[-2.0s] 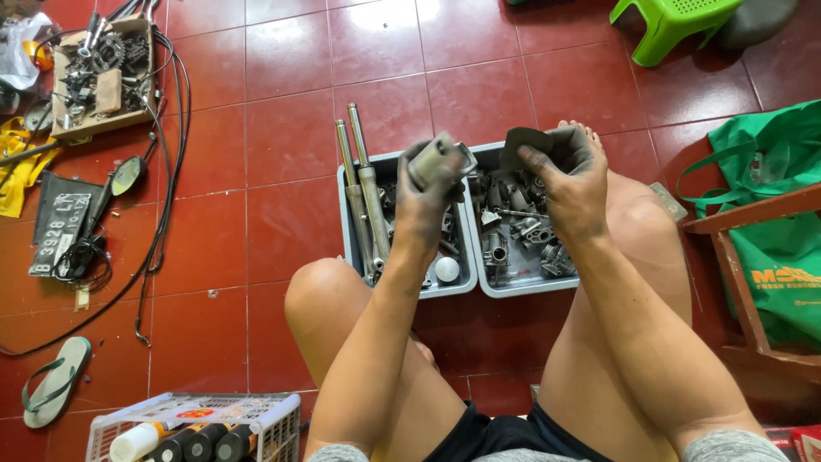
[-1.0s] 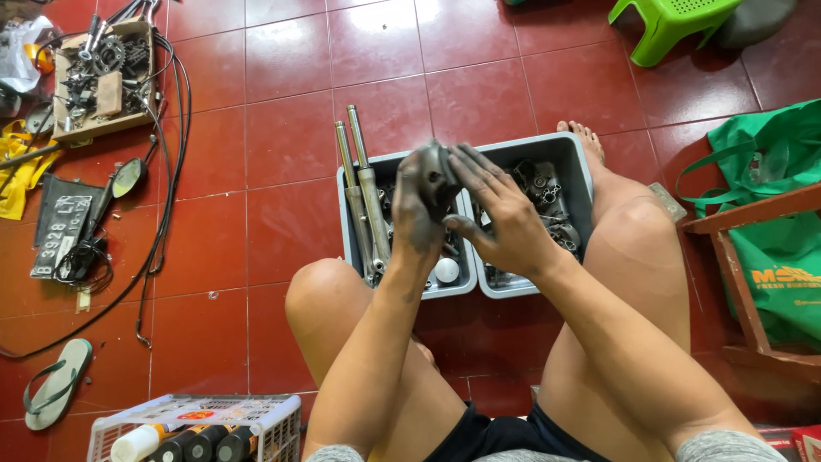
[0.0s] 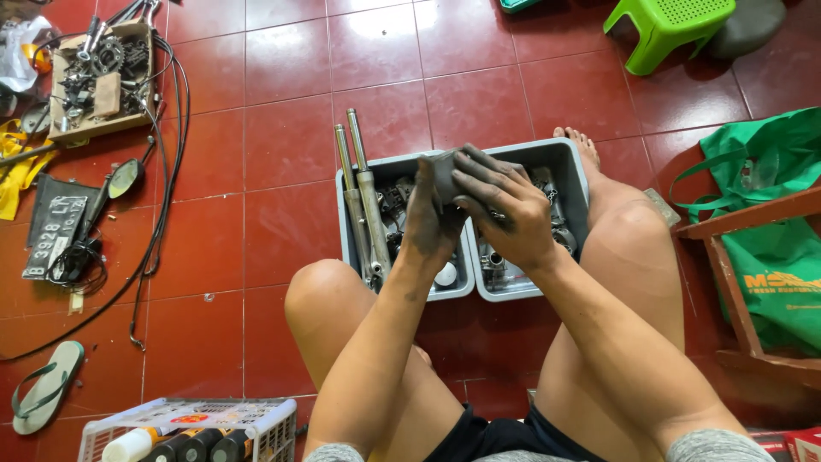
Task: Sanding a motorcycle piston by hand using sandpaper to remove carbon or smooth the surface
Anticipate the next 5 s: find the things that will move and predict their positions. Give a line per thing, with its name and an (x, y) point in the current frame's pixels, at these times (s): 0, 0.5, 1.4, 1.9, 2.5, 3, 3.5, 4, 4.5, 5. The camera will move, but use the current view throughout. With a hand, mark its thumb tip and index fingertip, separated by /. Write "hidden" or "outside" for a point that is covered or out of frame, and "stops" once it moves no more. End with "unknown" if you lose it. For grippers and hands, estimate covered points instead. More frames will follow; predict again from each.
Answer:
metal motorcycle piston: (444, 182) (442, 174) (436, 179) (434, 181) (433, 184) (469, 194) (467, 195) (474, 204) (444, 198) (451, 200)
dark piece of sandpaper: (449, 175) (459, 165) (449, 170) (467, 187) (468, 181) (501, 180) (492, 161) (525, 170) (444, 192) (451, 191)
left hand: (420, 161)/(451, 159) (414, 160)/(439, 142) (408, 154)/(443, 167) (394, 151)/(438, 163) (431, 168)/(448, 160) (448, 175)/(467, 179) (447, 187)/(462, 183) (507, 218)/(478, 174) (486, 199)/(462, 166) (499, 222)/(455, 183)
right hand: (453, 196)/(450, 176) (443, 205)/(447, 158) (454, 190)/(451, 161) (446, 217)/(437, 199) (462, 187)/(487, 203) (496, 185)/(519, 167) (493, 167)/(503, 162) (507, 160)/(516, 154) (455, 251)/(439, 196) (467, 233)/(450, 176)

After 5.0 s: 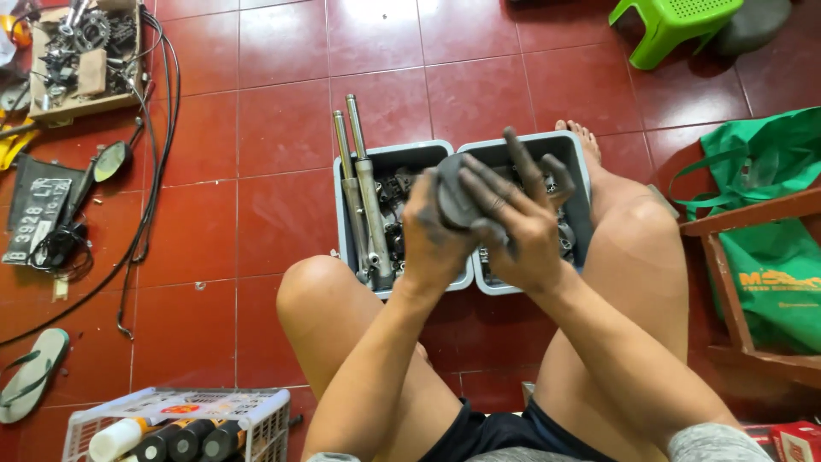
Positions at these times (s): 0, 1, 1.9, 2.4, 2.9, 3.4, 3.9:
metal motorcycle piston: (455, 195) (434, 186) (452, 196) (453, 192) (458, 195) (454, 192) (465, 196)
dark piece of sandpaper: (457, 186) (459, 189) (451, 179) (455, 171) (466, 170) (467, 179) (489, 171)
left hand: (504, 218)/(459, 178) (475, 185)/(442, 158) (489, 196)/(456, 170) (511, 222)/(459, 167) (505, 215)/(460, 172) (506, 217)/(460, 166) (517, 210)/(465, 165)
right hand: (472, 230)/(455, 171) (482, 256)/(453, 189) (452, 249)/(436, 179) (455, 238)/(444, 172) (471, 228)/(452, 166) (474, 225)/(455, 173) (488, 218)/(472, 157)

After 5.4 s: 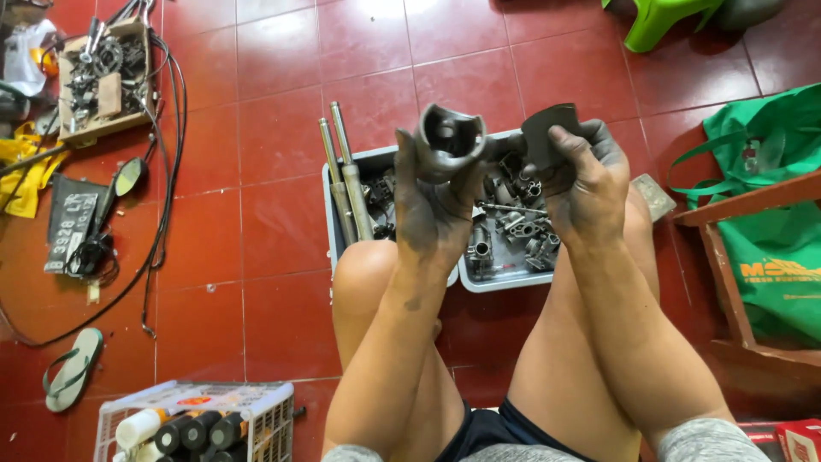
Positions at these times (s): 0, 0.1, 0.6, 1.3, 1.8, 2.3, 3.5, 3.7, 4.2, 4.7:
metal motorcycle piston: (449, 141) (443, 146) (459, 160) (441, 181) (441, 187) (440, 187) (434, 184) (435, 184) (424, 172) (449, 180)
dark piece of sandpaper: (549, 135) (562, 131) (494, 156) (466, 178) (465, 187) (468, 186) (463, 182) (463, 180) (519, 139) (483, 176)
left hand: (394, 129)/(440, 127) (390, 128)/(442, 139) (432, 136)/(460, 122) (417, 160)/(442, 152) (420, 166)/(448, 161) (417, 169)/(441, 163) (412, 170)/(436, 163) (412, 170)/(433, 163) (394, 136)/(422, 147) (424, 151)/(449, 152)
right hand: (565, 130)/(574, 134) (565, 127)/(584, 130) (494, 168)/(498, 156) (462, 200)/(447, 196) (431, 225)/(423, 198) (432, 219)/(435, 196) (426, 216)/(437, 196) (426, 217)/(432, 194) (519, 132)/(520, 129) (458, 194)/(475, 198)

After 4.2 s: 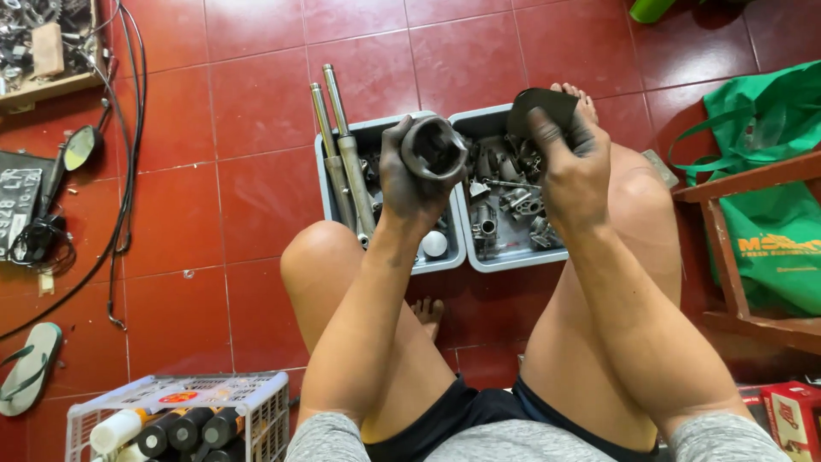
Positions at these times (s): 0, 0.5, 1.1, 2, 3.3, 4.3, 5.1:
metal motorcycle piston: (434, 149) (458, 158) (475, 165) (465, 161) (469, 166) (467, 166) (419, 124)
dark piece of sandpaper: (539, 113) (499, 152) (503, 157) (500, 154) (496, 157) (498, 158) (550, 118)
left hand: (402, 111)/(432, 123) (433, 127)/(456, 129) (448, 140)/(462, 145) (435, 137)/(452, 140) (445, 148)/(462, 150) (440, 144)/(459, 146) (455, 136)/(408, 102)
right hand: (539, 105)/(539, 102) (472, 172)/(490, 176) (487, 180)/(475, 157) (487, 170)/(486, 151) (479, 179)/(474, 160) (479, 176)/(473, 154) (587, 75)/(540, 83)

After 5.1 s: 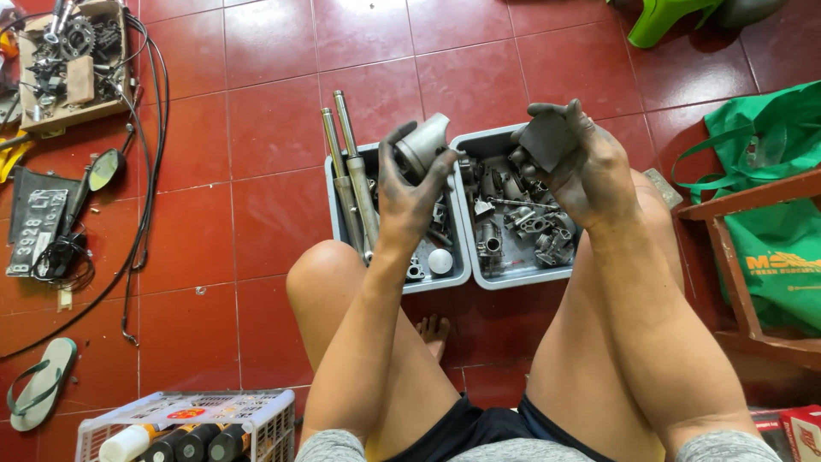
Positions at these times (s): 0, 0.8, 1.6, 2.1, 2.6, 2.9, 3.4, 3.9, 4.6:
metal motorcycle piston: (422, 145) (455, 169) (446, 170) (443, 166) (465, 159) (444, 162) (417, 150) (430, 169) (421, 163)
dark piece of sandpaper: (548, 139) (525, 137) (457, 174) (448, 186) (493, 147) (468, 143) (435, 158) (440, 141) (433, 164)
left hand: (456, 156)/(412, 124) (487, 182)/(446, 143) (475, 188)/(452, 156) (462, 175)/(447, 149) (430, 146)/(460, 137) (429, 152)/(428, 131) (387, 148)/(412, 126) (405, 160)/(424, 140) (432, 163)/(391, 133)
right hand: (581, 99)/(537, 106) (503, 138)/(499, 125) (453, 232)/(439, 168) (458, 250)/(429, 171) (510, 177)/(480, 120) (470, 216)/(455, 137) (427, 238)/(420, 166) (432, 207)/(422, 144) (423, 253)/(414, 179)

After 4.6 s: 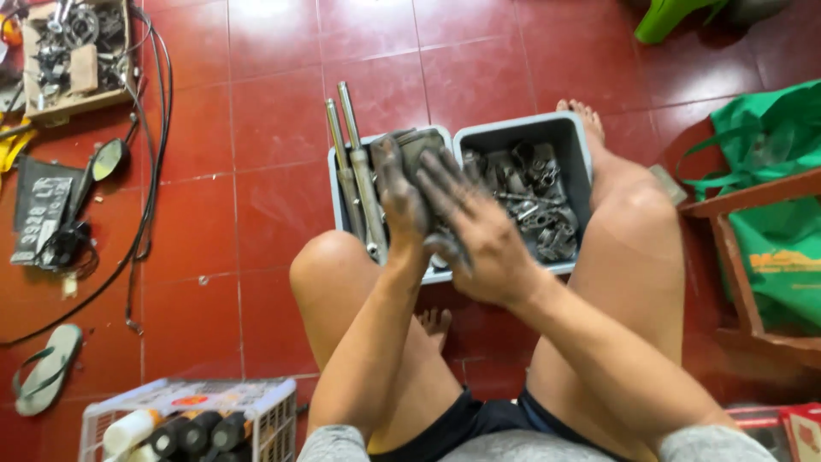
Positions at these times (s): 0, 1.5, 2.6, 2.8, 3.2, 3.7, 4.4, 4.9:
metal motorcycle piston: (422, 159) (438, 167) (456, 175) (426, 164) (412, 168) (435, 168) (427, 171) (472, 181)
dark piece of sandpaper: (434, 159) (453, 156) (470, 186) (431, 159) (417, 163) (442, 149) (436, 156) (492, 148)
left hand: (433, 159)/(391, 128) (406, 136)/(410, 130) (431, 144)/(452, 152) (405, 139)/(427, 140) (399, 144)/(393, 128) (434, 181)/(409, 145) (416, 151)/(428, 149) (458, 143)/(451, 147)
right hand: (423, 250)/(414, 174) (441, 195)/(434, 151) (466, 179)/(482, 142) (438, 206)/(437, 159) (420, 242)/(421, 168) (430, 206)/(438, 138) (432, 206)/(426, 148) (466, 160)/(466, 150)

